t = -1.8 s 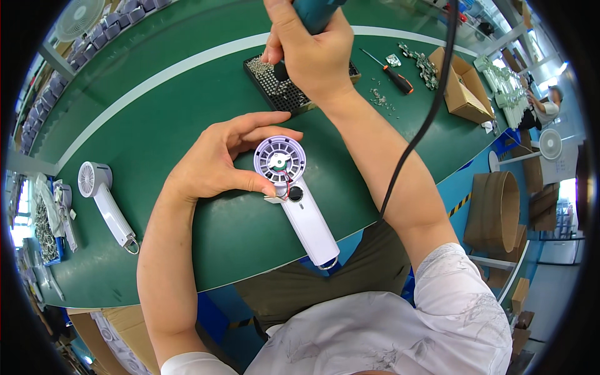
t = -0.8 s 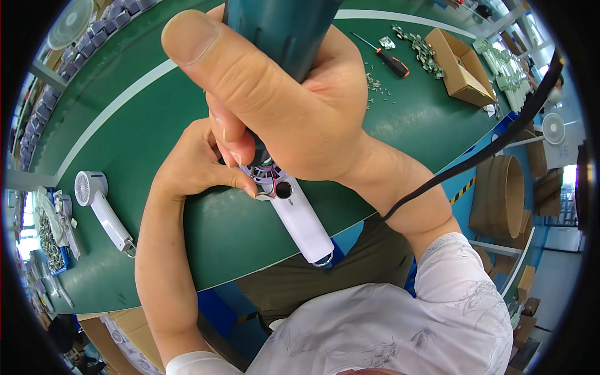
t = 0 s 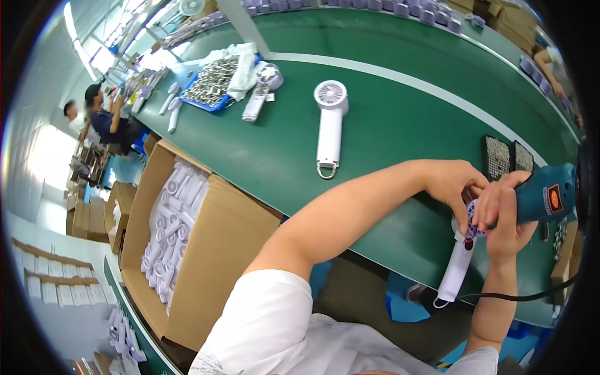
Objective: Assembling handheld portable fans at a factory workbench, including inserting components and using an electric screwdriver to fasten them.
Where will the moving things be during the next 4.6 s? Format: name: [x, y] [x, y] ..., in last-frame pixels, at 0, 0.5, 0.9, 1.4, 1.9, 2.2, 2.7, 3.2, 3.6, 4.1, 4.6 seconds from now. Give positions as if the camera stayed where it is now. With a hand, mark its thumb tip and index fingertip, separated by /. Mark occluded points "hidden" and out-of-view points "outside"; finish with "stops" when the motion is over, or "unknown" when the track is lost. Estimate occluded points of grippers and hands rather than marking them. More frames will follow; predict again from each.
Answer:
white and lilac handheld fan: [466, 249] [469, 247] [466, 247] [459, 243] [458, 244] [459, 245] [460, 245] [459, 246] [454, 239] [465, 245] [464, 249]
teal electric screwdriver: [532, 199] [536, 188] [537, 191] hidden [574, 181] [568, 172] [563, 169] [562, 168] [562, 149] [563, 166] [571, 169]
left hand: [463, 231]/[485, 209] [463, 231]/[484, 209] [461, 231]/[480, 208] [453, 231]/[486, 194] [454, 232]/[484, 192] [454, 232]/[484, 193] [455, 234]/[484, 191] [455, 235]/[484, 192] [450, 229]/[484, 190] [461, 230]/[490, 197] [464, 232]/[493, 199]

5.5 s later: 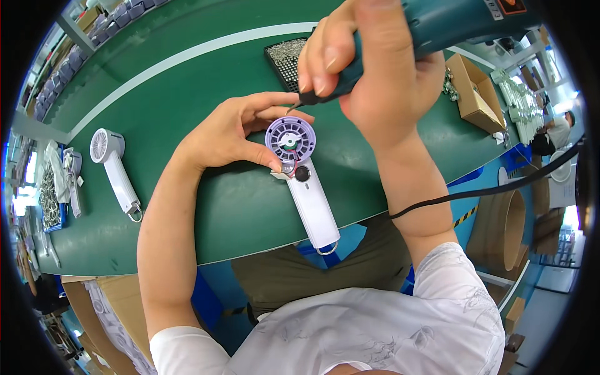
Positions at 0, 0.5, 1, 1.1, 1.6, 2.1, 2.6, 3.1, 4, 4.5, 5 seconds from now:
white and lilac handheld fan: [303, 181] [305, 181] [311, 180] [312, 179] [314, 175] [302, 180] stops
teal electric screwdriver: [417, 37] [375, 31] [367, 20] [351, 32] [327, 22] [294, 14] [429, 11] [366, 9] [349, 10] [319, 1] [377, 3]
left hand: [280, 170]/[299, 97] [284, 170]/[301, 101] [288, 169]/[302, 118] [294, 165]/[310, 115] [295, 160]/[307, 112] [279, 167]/[290, 121] [281, 173]/[299, 101] unknown
right hand: outside [297, 68]/[295, 44] [284, 36]/[281, 29] [293, 38]/[286, 32] [276, 46]/[274, 47] [235, 64]/[240, 58] outside outside/[321, 5] [310, 2]/[311, 7] [274, 3]/[286, 11] outside

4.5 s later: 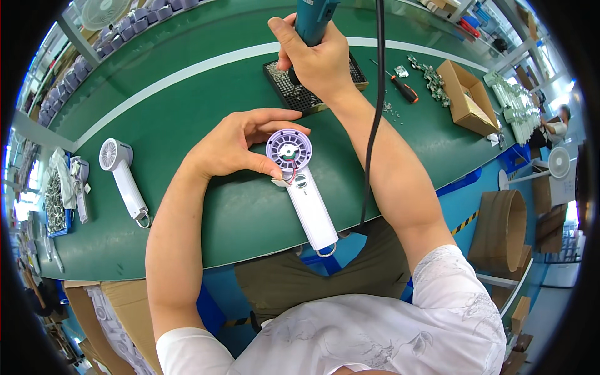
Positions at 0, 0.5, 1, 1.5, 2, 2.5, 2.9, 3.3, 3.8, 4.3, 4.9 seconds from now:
white and lilac handheld fan: [302, 189] [303, 189] [301, 189] [303, 190] [311, 187] [311, 185] [309, 184] [314, 184] [300, 181] [295, 177] [302, 177]
teal electric screwdriver: [312, 21] [360, 20] [355, 56] [337, 54] [283, 44] [285, 51] [278, 57] [443, 19] [513, 178] [441, 151] [445, 143]
right hand: [271, 24]/[283, 31] [327, 4]/[321, 11] [311, 19]/[297, 38] [305, 43]/[284, 64] [304, 123]/[307, 110] [318, 135]/[320, 112] [315, 134]/[314, 112] [400, 125]/[364, 121] [470, 139]/[478, 126] [439, 137]/[427, 123] [437, 95]/[431, 84]

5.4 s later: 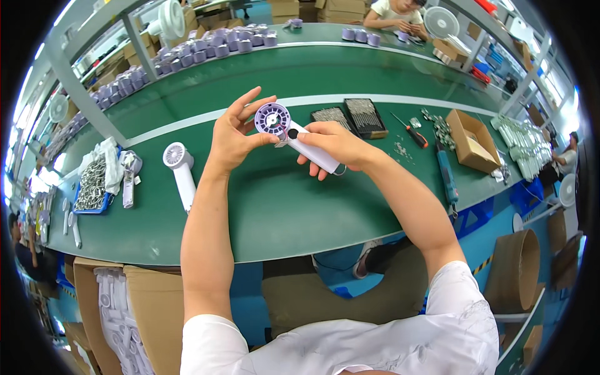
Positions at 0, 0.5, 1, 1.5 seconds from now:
white and lilac handheld fan: [298, 138] [316, 127] [320, 127] [304, 128]
left hand: [278, 142]/[262, 88] [259, 106]/[262, 96] [243, 104]/[261, 108] [225, 110]/[249, 115]
right hand: [300, 135]/[297, 145] [321, 128]/[313, 131] [324, 129]/[316, 131] [309, 133]/[303, 128]

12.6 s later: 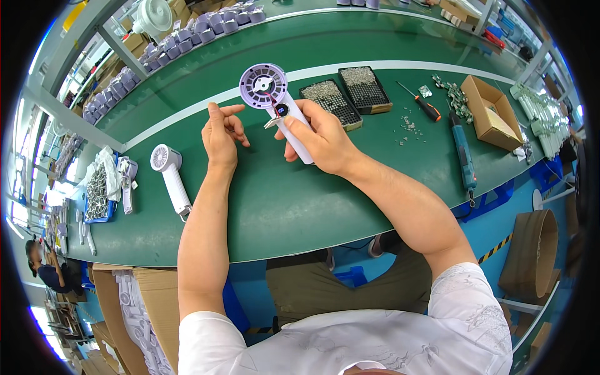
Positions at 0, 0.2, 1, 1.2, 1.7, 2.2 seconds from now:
white and lilac handheld fan: [284, 113] [283, 115] [279, 113] [275, 111] [258, 115] [279, 69]
left hand: [209, 103]/[242, 109] [209, 104]/[240, 110] [273, 114]/[258, 99] [270, 106]/[258, 97] [240, 107]/[247, 89] [243, 111]/[252, 97]
right hand: [289, 120]/[282, 115] [288, 122]/[281, 117] [285, 144]/[282, 110] [286, 142]/[283, 109] [283, 152]/[287, 145] [304, 100]/[312, 88]

